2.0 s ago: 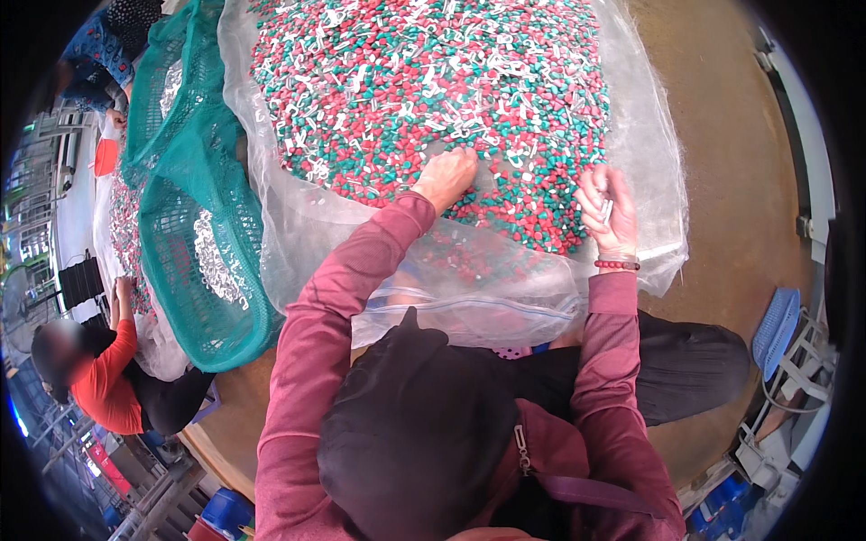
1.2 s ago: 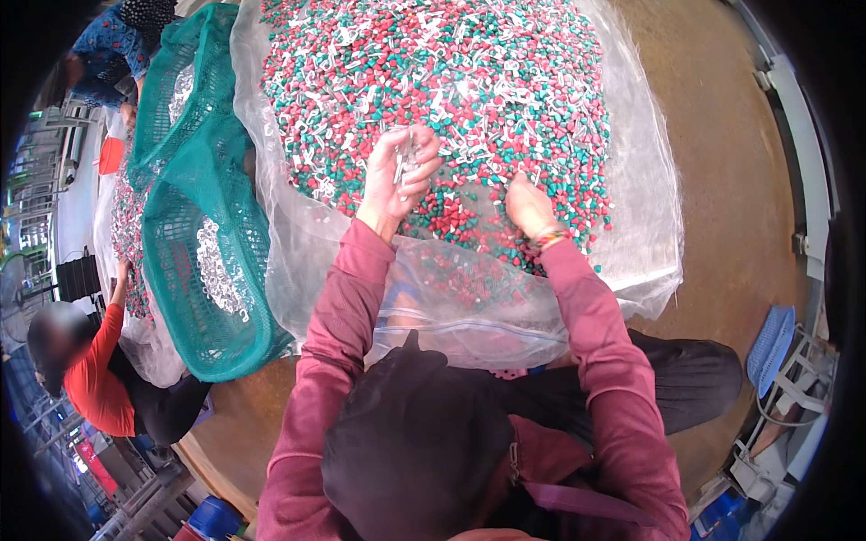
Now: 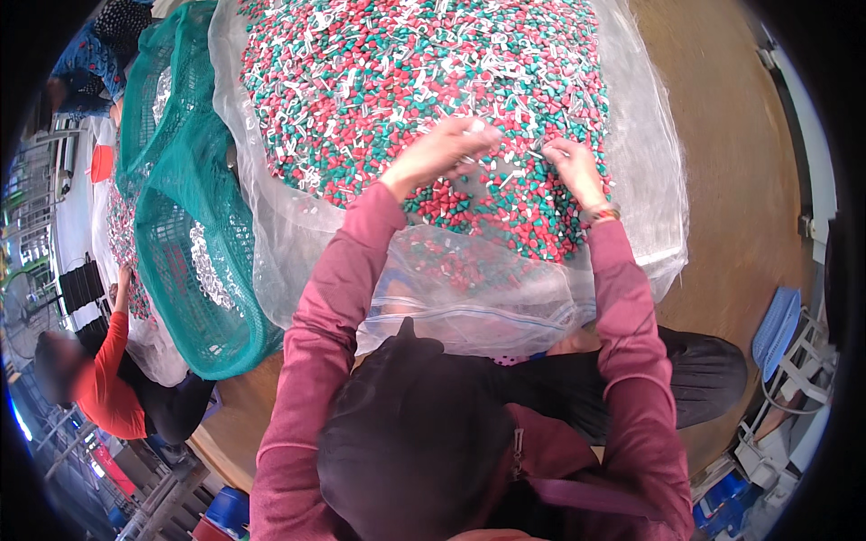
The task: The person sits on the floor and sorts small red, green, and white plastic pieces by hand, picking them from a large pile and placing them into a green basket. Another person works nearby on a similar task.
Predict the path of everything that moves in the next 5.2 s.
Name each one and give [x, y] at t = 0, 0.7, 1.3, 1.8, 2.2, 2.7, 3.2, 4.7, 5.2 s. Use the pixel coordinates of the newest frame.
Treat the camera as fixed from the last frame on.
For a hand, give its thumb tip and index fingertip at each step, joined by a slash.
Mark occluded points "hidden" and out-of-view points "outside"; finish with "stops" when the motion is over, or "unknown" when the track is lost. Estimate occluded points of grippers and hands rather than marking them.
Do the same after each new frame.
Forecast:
handful of white plastic pieces: [474, 130] [401, 152] [419, 138] [435, 126] [404, 138] [370, 152] [342, 166] hidden hidden
small bunch of white plastic pieces: [552, 151] [583, 169] [619, 192] [618, 194] [618, 195] [617, 197] hidden hidden hidden
left hand: [490, 136]/[492, 150] [410, 121]/[420, 133] [483, 152]/[480, 146] [445, 90]/[466, 117] [541, 143]/[534, 137] [526, 158]/[522, 147] [336, 145]/[344, 153] [281, 82]/[293, 75] [444, 174]/[445, 166]
right hand: [553, 149]/[549, 141] [542, 158]/[543, 154] [623, 191]/[613, 196] [555, 158]/[556, 151] [550, 168]/[555, 162] [625, 177]/[616, 186] [473, 134]/[474, 129] [571, 132]/[575, 108] [476, 140]/[480, 132]

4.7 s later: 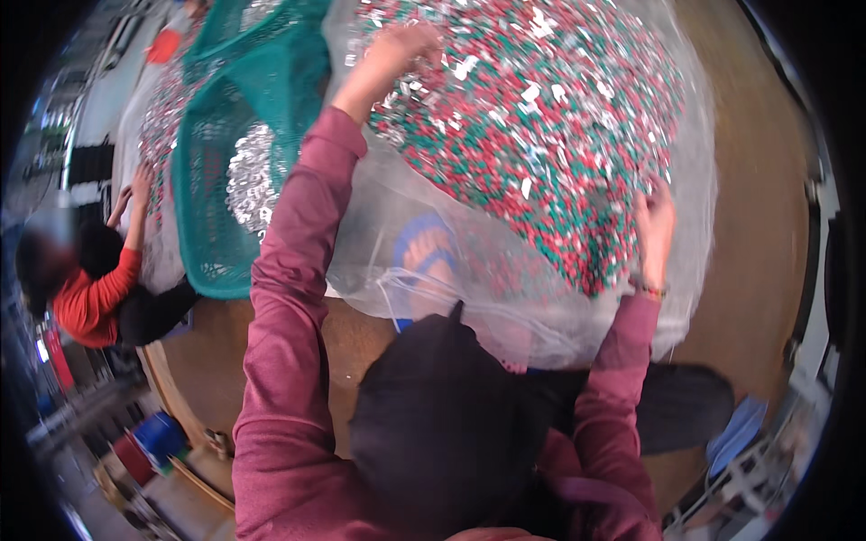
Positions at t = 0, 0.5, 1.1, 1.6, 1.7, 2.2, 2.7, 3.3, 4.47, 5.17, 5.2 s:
handful of white plastic pieces: hidden hidden hidden hidden hidden [428, 120] hidden hidden hidden [487, 137] [488, 137]
left hand: [423, 35]/[431, 35] [514, 183]/[517, 176] [519, 163]/[528, 158] [533, 185]/[531, 179] [535, 190]/[531, 184] [430, 118]/[441, 110] [420, 160]/[419, 154] [440, 175]/[444, 166] [530, 151]/[530, 156] [505, 116]/[505, 130] [509, 120]/[510, 132]
right hand: [638, 191]/[647, 173] [553, 165]/[557, 159] [578, 186]/[580, 174] [594, 175]/[594, 177] [597, 173]/[598, 175] [542, 172]/[545, 172] [612, 158]/[602, 169] [591, 147]/[585, 146] [584, 160]/[578, 161] [517, 188]/[519, 186] [520, 186]/[521, 185]

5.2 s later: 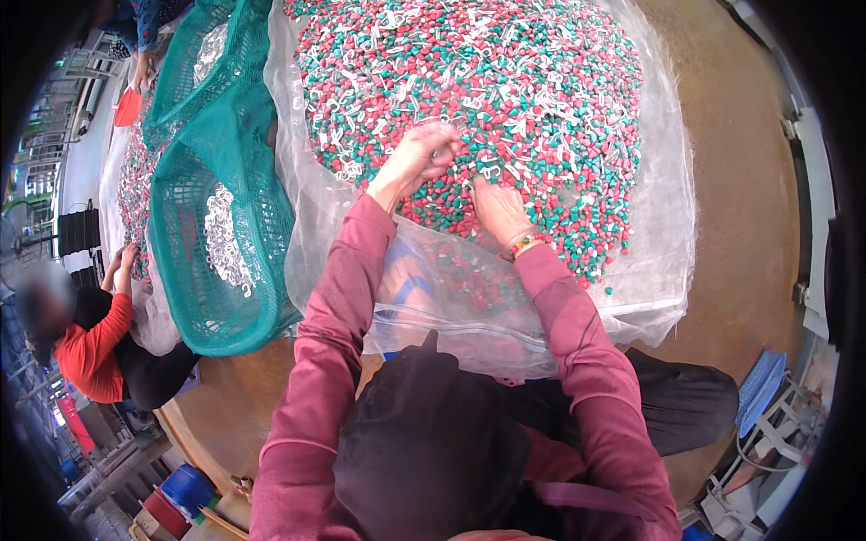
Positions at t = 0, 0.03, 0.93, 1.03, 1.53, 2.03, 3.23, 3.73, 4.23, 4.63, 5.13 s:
handful of white plastic pieces: [437, 153] [437, 153] [446, 152] [447, 152] [451, 151] hidden hidden hidden hidden hidden [373, 137]
left hand: [451, 127]/[453, 141] [457, 130]/[460, 142] [489, 125]/[487, 130] [509, 134]/[500, 130] [473, 132]/[475, 138] [505, 189]/[502, 187] [507, 180]/[497, 173] [417, 134]/[415, 147] [438, 93]/[430, 101] [442, 157]/[428, 152] [371, 110]/[381, 119]
right hand: [483, 195]/[485, 193] [485, 192]/[487, 191] [520, 168]/[523, 165] [513, 183]/[514, 179] [548, 162]/[540, 159] [525, 157]/[521, 146] [553, 184]/[562, 182] [534, 204]/[542, 198] [539, 161]/[526, 156] [488, 140]/[491, 142] [499, 186]/[497, 195]

